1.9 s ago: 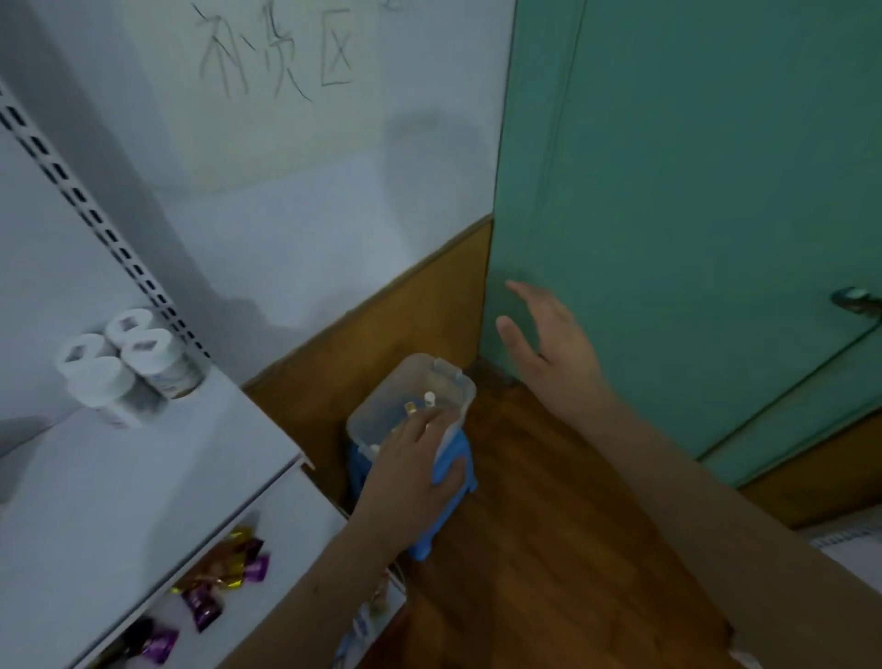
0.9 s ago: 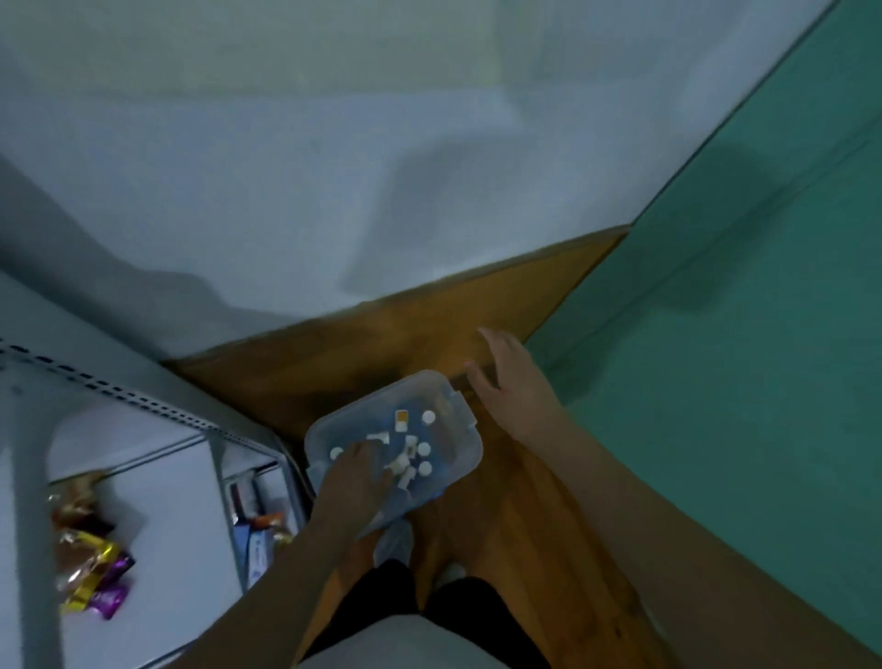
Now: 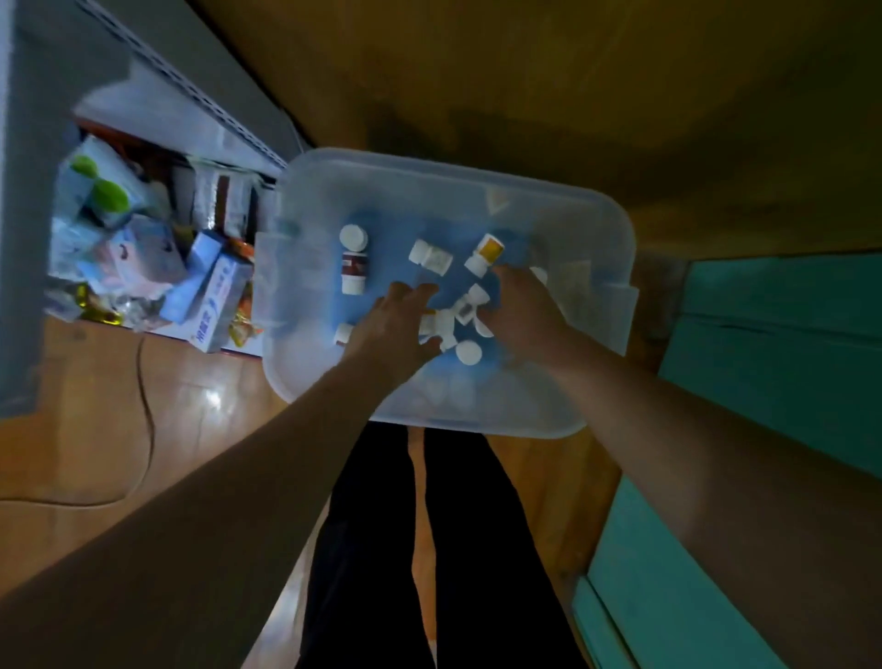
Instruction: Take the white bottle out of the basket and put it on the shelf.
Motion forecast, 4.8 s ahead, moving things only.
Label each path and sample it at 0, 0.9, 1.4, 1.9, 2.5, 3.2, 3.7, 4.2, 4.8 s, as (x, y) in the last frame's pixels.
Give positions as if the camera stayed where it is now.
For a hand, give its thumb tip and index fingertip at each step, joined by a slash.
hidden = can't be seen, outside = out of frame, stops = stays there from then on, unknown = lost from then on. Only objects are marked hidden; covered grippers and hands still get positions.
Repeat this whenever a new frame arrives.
small white bottle with orange label: (485, 254) (478, 248) (498, 218) hidden hidden hidden hidden hidden hidden
small white bottle with orange label: (429, 326) (421, 305) (357, 244) hidden hidden hidden hidden hidden hidden
left hand: (440, 342)/(434, 287) (438, 320)/(422, 298) (396, 256)/(376, 246) unknown
right hand: (479, 307)/(489, 278) (462, 241)/(488, 252) (490, 205)/(503, 214) unknown

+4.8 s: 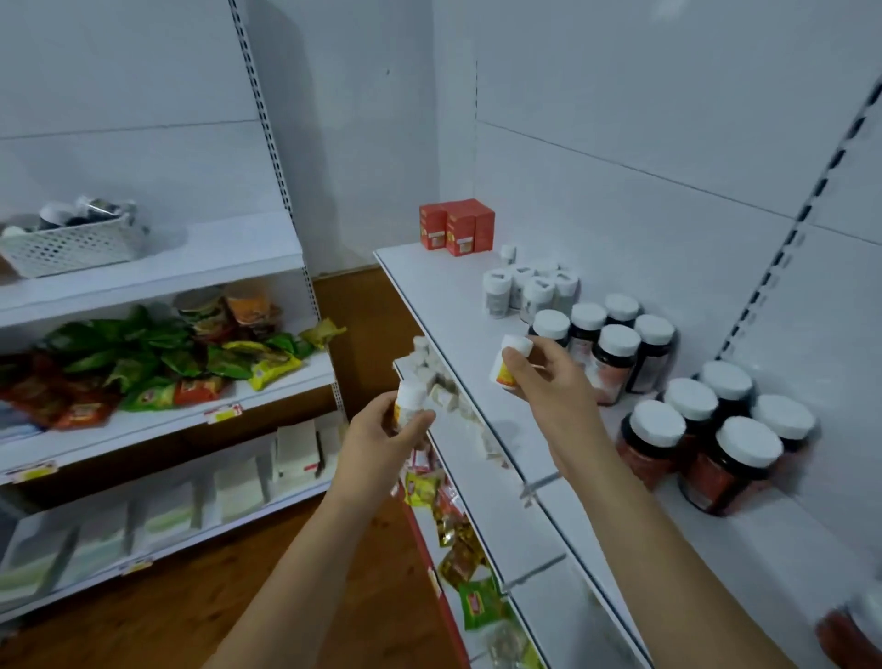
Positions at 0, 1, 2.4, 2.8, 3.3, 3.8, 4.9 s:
small white bottle with orange label: (511, 361) (456, 262) (506, 256) (506, 256) hidden hidden hidden
small white bottle with orange label: (409, 403) (420, 254) (492, 255) (492, 255) hidden hidden hidden
left hand: (434, 407)/(421, 392) (427, 265)/(428, 255) (484, 276)/(493, 264) (433, 267)/(447, 255) (316, 462)/(340, 470) outside unknown
right hand: (506, 348)/(507, 343) (454, 268)/(455, 267) (482, 271)/(505, 266) (431, 246)/(458, 240) (290, 436)/(323, 476) unknown

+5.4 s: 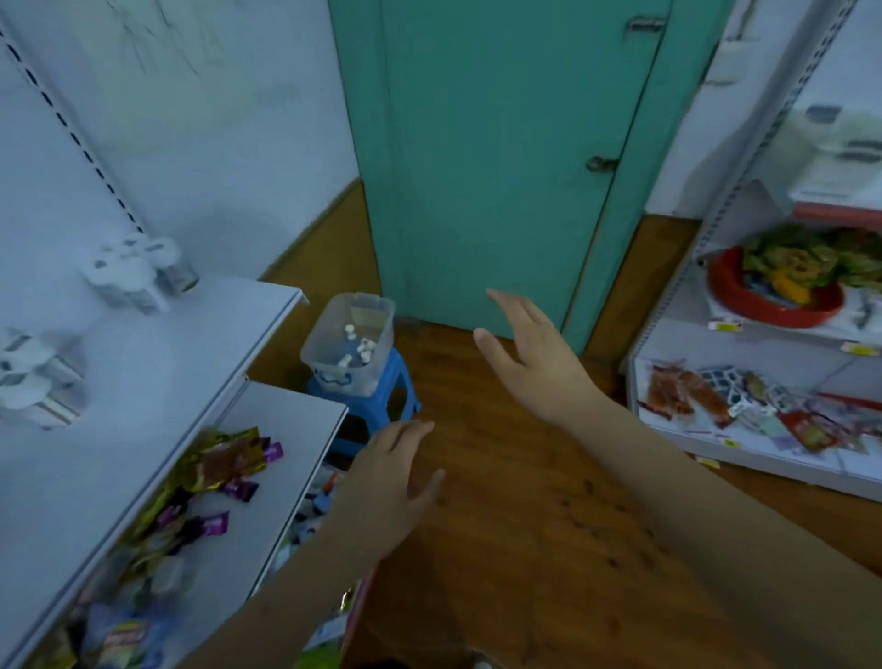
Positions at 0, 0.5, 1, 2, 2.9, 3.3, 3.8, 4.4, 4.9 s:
small white bottle with orange label: hidden (344, 363) (344, 363) (344, 363) (344, 363) (344, 363) (340, 344) (313, 233) (328, 257)
small white bottle with dark red label: hidden hidden hidden (352, 328) (362, 356) (356, 338) (344, 319) (299, 213) (277, 197)
left hand: (448, 466)/(432, 419) (401, 292)/(391, 277) (346, 219)/(334, 212) (359, 330)/(353, 348) (352, 374)/(338, 380) (345, 360)/(332, 364) (344, 337)/(335, 342) (315, 219)/(314, 233) (329, 239)/(306, 245)
right hand: (476, 327)/(491, 285) (402, 193)/(410, 179) (332, 153)/(334, 146) (362, 311)/(351, 314) (362, 355)/(361, 357) (355, 335)/(355, 338) (343, 319)/(341, 320) (298, 209)/(291, 215) (279, 172)/(264, 194)

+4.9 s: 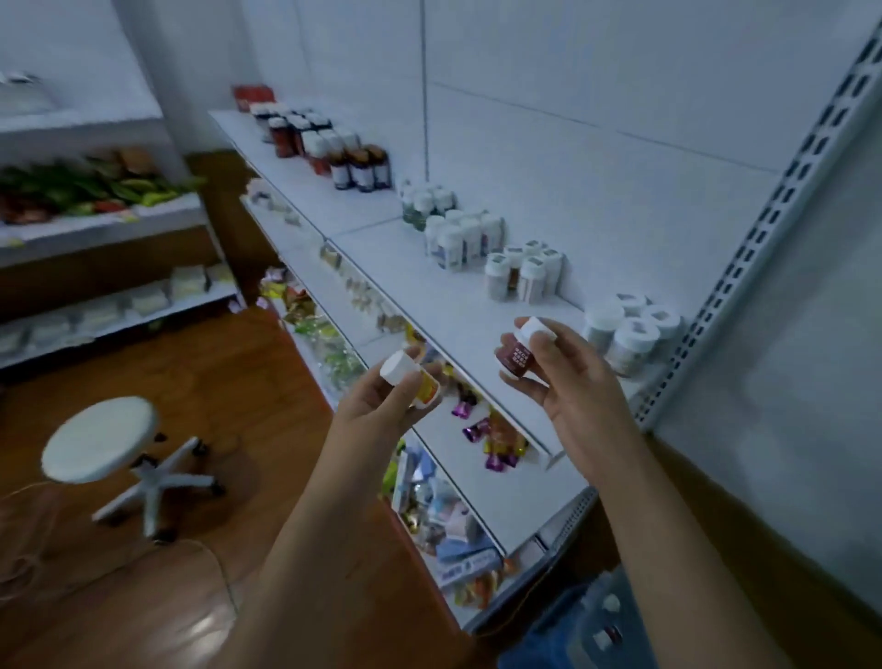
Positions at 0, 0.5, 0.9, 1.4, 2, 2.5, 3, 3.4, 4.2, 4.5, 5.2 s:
small white bottle with orange label: (411, 378) (216, 312) (254, 224) (302, 186) (351, 180) (355, 185) (354, 186) (352, 186) (239, 127) (209, 115) (220, 101)
small white bottle with dark red label: (526, 346) (334, 274) (321, 202) (349, 176) (401, 187) (412, 196) stops
left hand: (417, 373)/(429, 355) (213, 293)/(241, 295) (255, 215)/(266, 217) (305, 180)/(314, 182) (355, 186)/(361, 181) (358, 193)/(366, 187) (354, 202)/(367, 184) (317, 194)/(334, 190) (220, 160)/(228, 151) (189, 144)/(198, 139) (207, 120)/(213, 115)
right hand: (538, 334)/(518, 326) (322, 256)/(326, 257) (310, 185)/(316, 192) (343, 162)/(345, 168) (396, 185)/(397, 185) (404, 198)/(410, 196) (391, 202)/(401, 194) (352, 197)/(360, 188) (238, 134)/(245, 129) (208, 123)/(214, 118) (220, 107)/(225, 105)

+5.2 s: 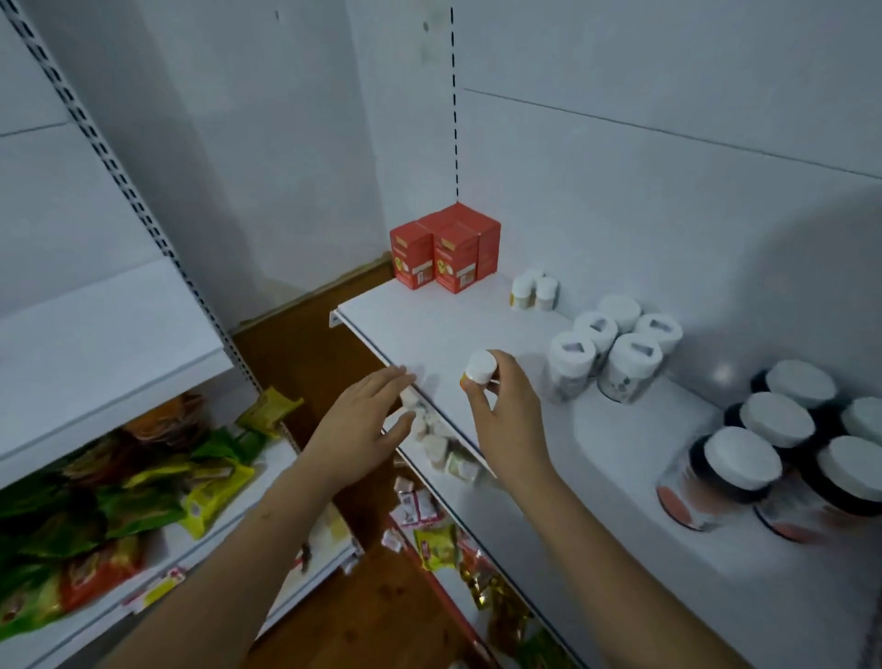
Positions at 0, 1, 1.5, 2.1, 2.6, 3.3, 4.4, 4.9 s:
small white bottle with orange label: (480, 370) (525, 298) (527, 295) (527, 295) hidden hidden hidden hidden
left hand: (413, 411)/(413, 373) (491, 322)/(502, 297) (489, 316)/(506, 288) (466, 368)/(481, 346) outside unknown
right hand: (467, 378)/(476, 359) (525, 320)/(529, 319) (527, 318)/(534, 317) (500, 374)/(528, 366) unknown

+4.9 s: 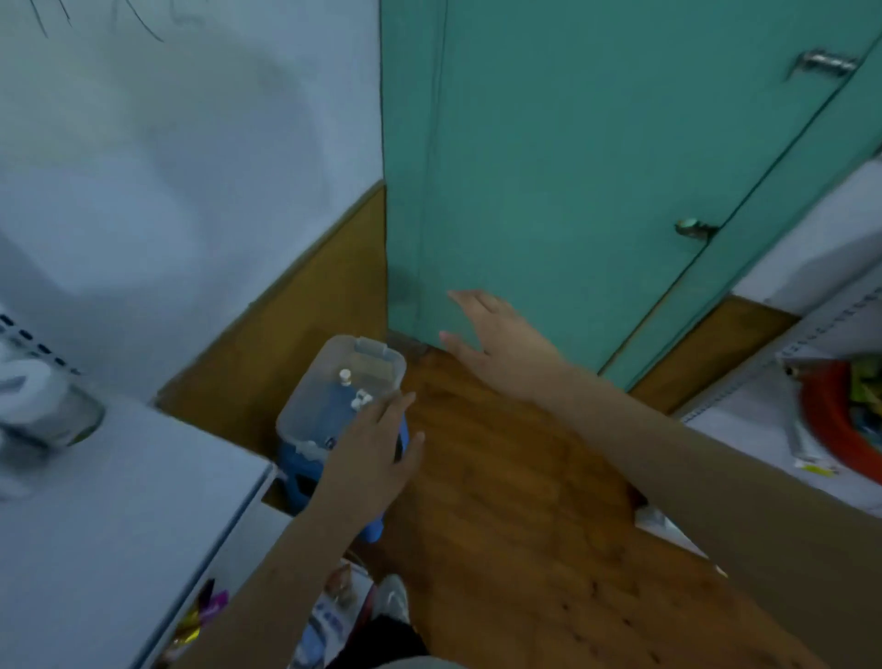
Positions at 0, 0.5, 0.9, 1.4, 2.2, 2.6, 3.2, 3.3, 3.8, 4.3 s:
small white bottle with dark red label: hidden (336, 445) (336, 445) (336, 445) (341, 431) (318, 364) (293, 398) (304, 495) hidden hidden
small white bottle with pale label: hidden (366, 396) (366, 396) (366, 396) (362, 388) (324, 304) (253, 308) (247, 380) hidden hidden
left hand: (424, 431)/(412, 398) (366, 302)/(351, 287) (351, 374)/(327, 373) (346, 427)/(331, 436) (346, 426)/(343, 436) (322, 351)/(324, 367) (288, 392)/(277, 395) (309, 490)/(289, 488) unknown
right hand: (444, 332)/(455, 292) (386, 231)/(384, 215) (369, 297)/(359, 290) (371, 383)/(365, 378) (355, 385)/(360, 382) (322, 302)/(318, 305) (262, 308)/(234, 314) (267, 376)/(218, 395) unknown

